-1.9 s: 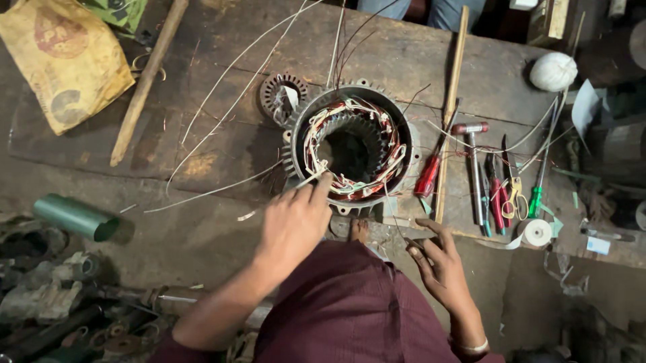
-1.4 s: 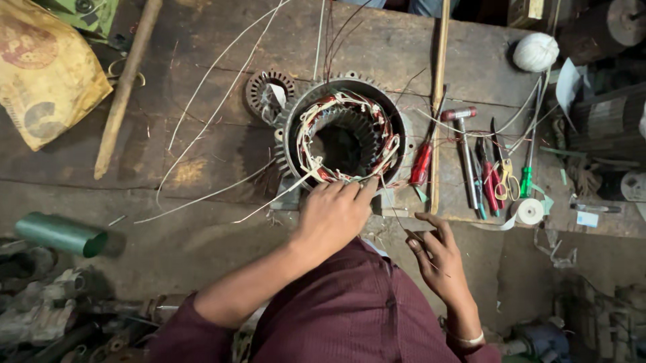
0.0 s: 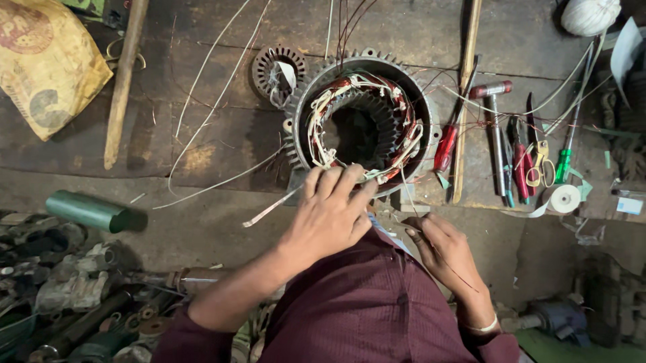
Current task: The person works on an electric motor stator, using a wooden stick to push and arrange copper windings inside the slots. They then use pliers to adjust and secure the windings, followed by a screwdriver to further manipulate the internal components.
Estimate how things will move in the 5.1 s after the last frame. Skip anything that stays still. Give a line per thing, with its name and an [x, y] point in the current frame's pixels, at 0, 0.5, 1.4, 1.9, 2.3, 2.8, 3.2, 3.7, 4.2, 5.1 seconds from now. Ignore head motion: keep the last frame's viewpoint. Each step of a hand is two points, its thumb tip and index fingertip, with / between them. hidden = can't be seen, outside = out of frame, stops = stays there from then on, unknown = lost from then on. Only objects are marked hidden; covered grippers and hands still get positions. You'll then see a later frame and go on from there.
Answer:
thin metal scraping blade: [412, 228] [425, 232] [359, 245] [369, 260] [369, 216] [388, 224] [379, 229] [368, 234] [358, 238] hidden
left hand: [368, 213]/[372, 183] [388, 205]/[407, 185] [338, 267]/[344, 266] [344, 267]/[353, 265] [358, 279]/[364, 277] [360, 253]/[379, 247] [338, 276]/[343, 265] [343, 271]/[345, 268] [334, 273]/[338, 255] [370, 270]/[368, 257]
right hand: [411, 233]/[411, 224] [418, 235]/[419, 222] [374, 254]/[384, 247] [369, 254]/[373, 247] [375, 236]/[383, 235] [405, 236]/[416, 229] [374, 233]/[382, 227] [371, 234]/[374, 225] [385, 238]/[391, 237] [389, 239]/[390, 228]

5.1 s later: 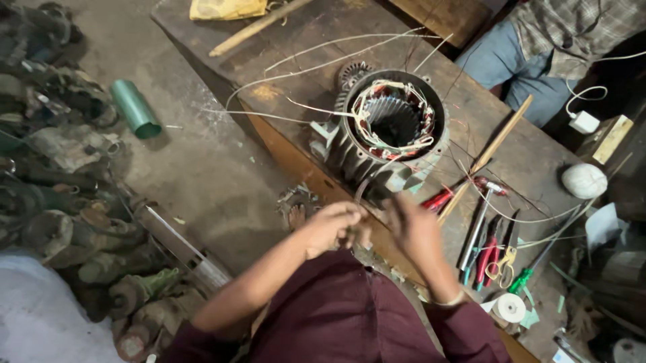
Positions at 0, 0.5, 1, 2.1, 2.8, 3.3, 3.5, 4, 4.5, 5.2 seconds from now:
thin metal scraping blade: hidden hidden hidden [364, 199] [403, 179] hidden hidden hidden hidden hidden
left hand: [357, 221]/[361, 211] [334, 203]/[347, 192] [343, 208]/[347, 201] [329, 197]/[345, 186] [362, 216]/[365, 206] [330, 196]/[340, 189] [331, 198]/[342, 191] [351, 221]/[354, 214] [331, 196]/[338, 194] [352, 201]/[357, 196]
right hand: [386, 208]/[391, 199] [372, 208]/[378, 195] [366, 212]/[372, 201] [370, 207]/[375, 195] [395, 195]/[402, 180] [373, 203]/[371, 168] [374, 210]/[374, 175] [380, 210]/[381, 176] [374, 207]/[373, 169] [388, 203]/[392, 175]

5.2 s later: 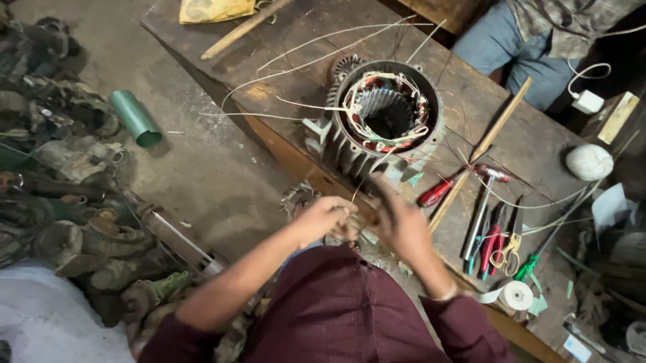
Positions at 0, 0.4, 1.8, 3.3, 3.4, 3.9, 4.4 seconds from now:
thin metal scraping blade: hidden hidden hidden [396, 178] [399, 177] [373, 178] hidden
left hand: [344, 208]/[349, 203] [328, 204]/[335, 197] [326, 209]/[329, 206] [340, 205]/[343, 200] [333, 194]/[334, 189] [324, 207]/[336, 196] [352, 218]/[356, 220]
right hand: [379, 207]/[381, 179] [373, 208]/[374, 201] [355, 221]/[359, 204] [384, 197]/[395, 200] [389, 196]/[397, 198] [366, 212]/[369, 205] [366, 210]/[372, 203]

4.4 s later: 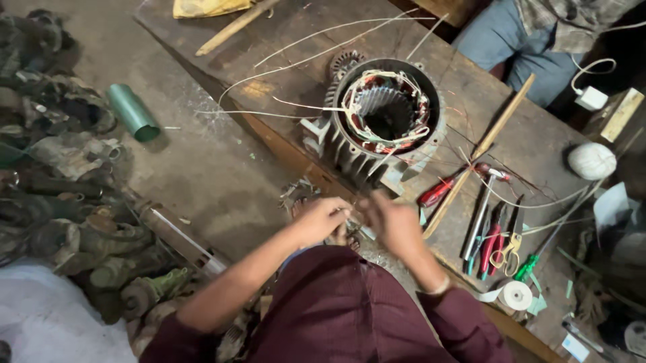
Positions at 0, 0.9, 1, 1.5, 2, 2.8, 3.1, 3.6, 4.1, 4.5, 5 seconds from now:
thin metal scraping blade: hidden hidden hidden hidden [369, 172] [353, 192] [347, 201] [416, 214] [453, 212] stops
left hand: [350, 212]/[354, 214] [330, 209]/[330, 206] [348, 213]/[351, 218] [324, 203]/[332, 198] [326, 208]/[330, 205] [330, 206]/[334, 202] [328, 210]/[333, 202] [304, 189]/[306, 174] [301, 146]/[324, 112] [335, 85]/[349, 93] [321, 108]/[339, 106]
right hand: [364, 205]/[371, 198] [351, 221]/[354, 210] [375, 197]/[384, 199] [365, 199]/[375, 197] [364, 203]/[373, 189] [361, 206]/[367, 193] [354, 209]/[358, 197] [417, 227]/[417, 206] [447, 207]/[458, 201] [429, 177]/[436, 164] [457, 162]/[442, 150]

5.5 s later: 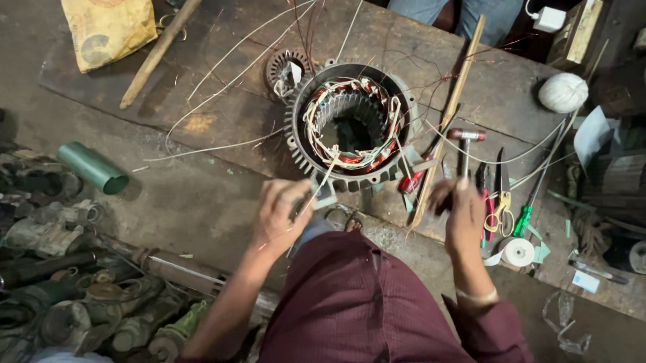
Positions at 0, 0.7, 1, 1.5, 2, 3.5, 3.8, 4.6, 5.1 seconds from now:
left hand: [311, 200]/[305, 182] [390, 184]/[389, 175] [380, 173]/[394, 160] [385, 184]/[391, 176] [385, 182]/[388, 171] [377, 181]/[384, 173] [376, 182]/[382, 176] [373, 174]/[379, 171] [372, 173]/[376, 170]
right hand: [465, 181]/[437, 194] [384, 211]/[383, 213] [359, 203]/[360, 205] [389, 201]/[398, 185] [391, 202]/[392, 199] [395, 201]/[397, 199] [390, 199]/[396, 187] [402, 209]/[411, 210] [398, 203]/[407, 199]

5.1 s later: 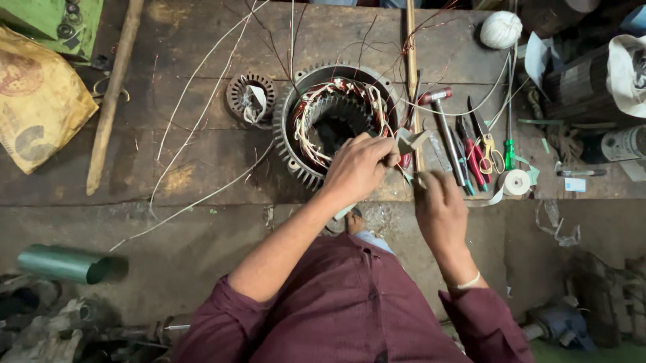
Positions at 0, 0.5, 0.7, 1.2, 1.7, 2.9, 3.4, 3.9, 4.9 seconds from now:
red-handled pliers: [472, 156] [472, 156] [472, 156] [472, 156] [472, 156] [475, 146] [429, 205] [417, 198] [463, 220]
left hand: [382, 164]/[386, 160] [379, 166]/[387, 162] [381, 166]/[386, 162] [383, 164]/[382, 162] [383, 167]/[382, 163] [399, 190]/[377, 177] [397, 200]/[390, 196] [396, 200]/[387, 194] [387, 219]/[386, 214]
right hand: [419, 184]/[423, 176] [411, 190]/[416, 183] [409, 175]/[407, 179] [406, 176]/[405, 175] [405, 181]/[404, 180] [490, 156]/[488, 151] [453, 232]/[414, 197] [441, 221]/[406, 191] [467, 236]/[450, 216]

